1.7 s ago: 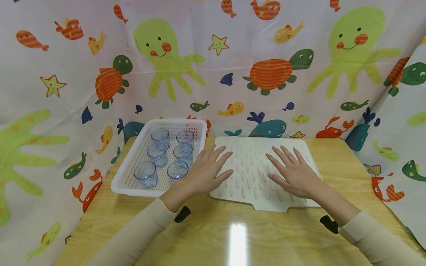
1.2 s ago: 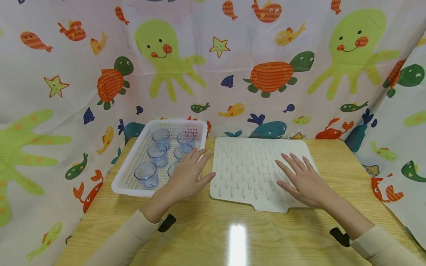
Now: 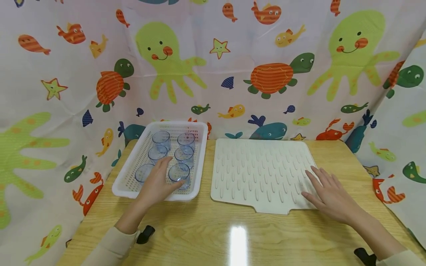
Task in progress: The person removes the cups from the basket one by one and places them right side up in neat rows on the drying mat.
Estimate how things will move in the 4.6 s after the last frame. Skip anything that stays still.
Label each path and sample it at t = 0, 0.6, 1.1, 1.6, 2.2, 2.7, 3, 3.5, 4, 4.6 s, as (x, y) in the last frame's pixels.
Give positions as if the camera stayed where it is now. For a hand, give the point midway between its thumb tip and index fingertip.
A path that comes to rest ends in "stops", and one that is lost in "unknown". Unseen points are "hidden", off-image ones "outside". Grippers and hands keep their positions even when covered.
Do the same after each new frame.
right hand: (304, 181) (315, 186) (318, 192) (318, 193) (317, 194) stops

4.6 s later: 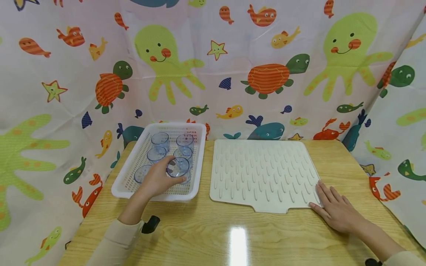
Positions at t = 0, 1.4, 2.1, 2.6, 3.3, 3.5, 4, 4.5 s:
clear blue cup: (178, 171) (181, 163) (183, 159) (185, 158) (191, 153) (193, 152) (198, 151) (205, 150)
left hand: (182, 166) (186, 158) (186, 155) (188, 154) (193, 148) (196, 147) (201, 147) (208, 146)

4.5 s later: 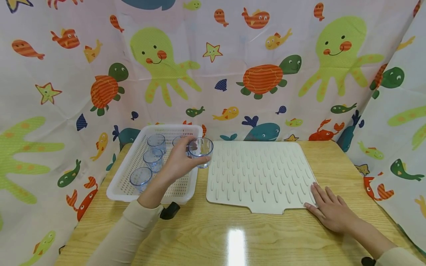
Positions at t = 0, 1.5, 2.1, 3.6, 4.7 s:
clear blue cup: (201, 151) (223, 150) (233, 148) (244, 145) (253, 146)
left hand: (204, 147) (226, 144) (236, 143) (248, 141) (255, 142)

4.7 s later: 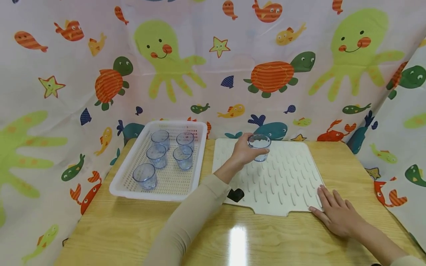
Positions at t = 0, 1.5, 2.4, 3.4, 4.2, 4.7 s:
clear blue cup: (259, 146) (274, 144) (279, 145) stops
left hand: (261, 141) (275, 139) (281, 140) (270, 142) (266, 142) (263, 144)

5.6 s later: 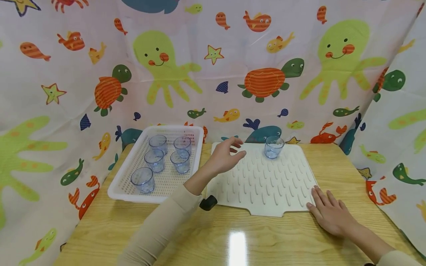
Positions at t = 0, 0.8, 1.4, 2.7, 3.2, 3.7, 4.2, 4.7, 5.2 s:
left hand: (245, 148) (202, 142) (170, 146) (150, 166) (149, 171) stops

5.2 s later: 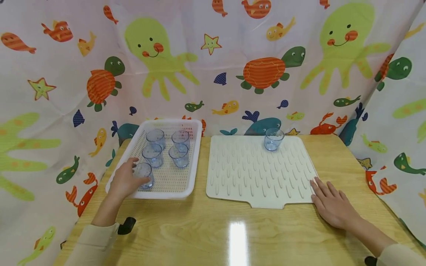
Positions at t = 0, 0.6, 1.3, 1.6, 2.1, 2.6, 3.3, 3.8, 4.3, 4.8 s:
clear blue cup: (144, 176) (143, 174) (140, 165) (143, 164) (146, 162) (149, 160) (156, 156) (161, 153) (168, 150) (176, 149)
left hand: (147, 168) (146, 166) (144, 159) (147, 158) (150, 156) (152, 155) (160, 151) (165, 147) (172, 145) (180, 145)

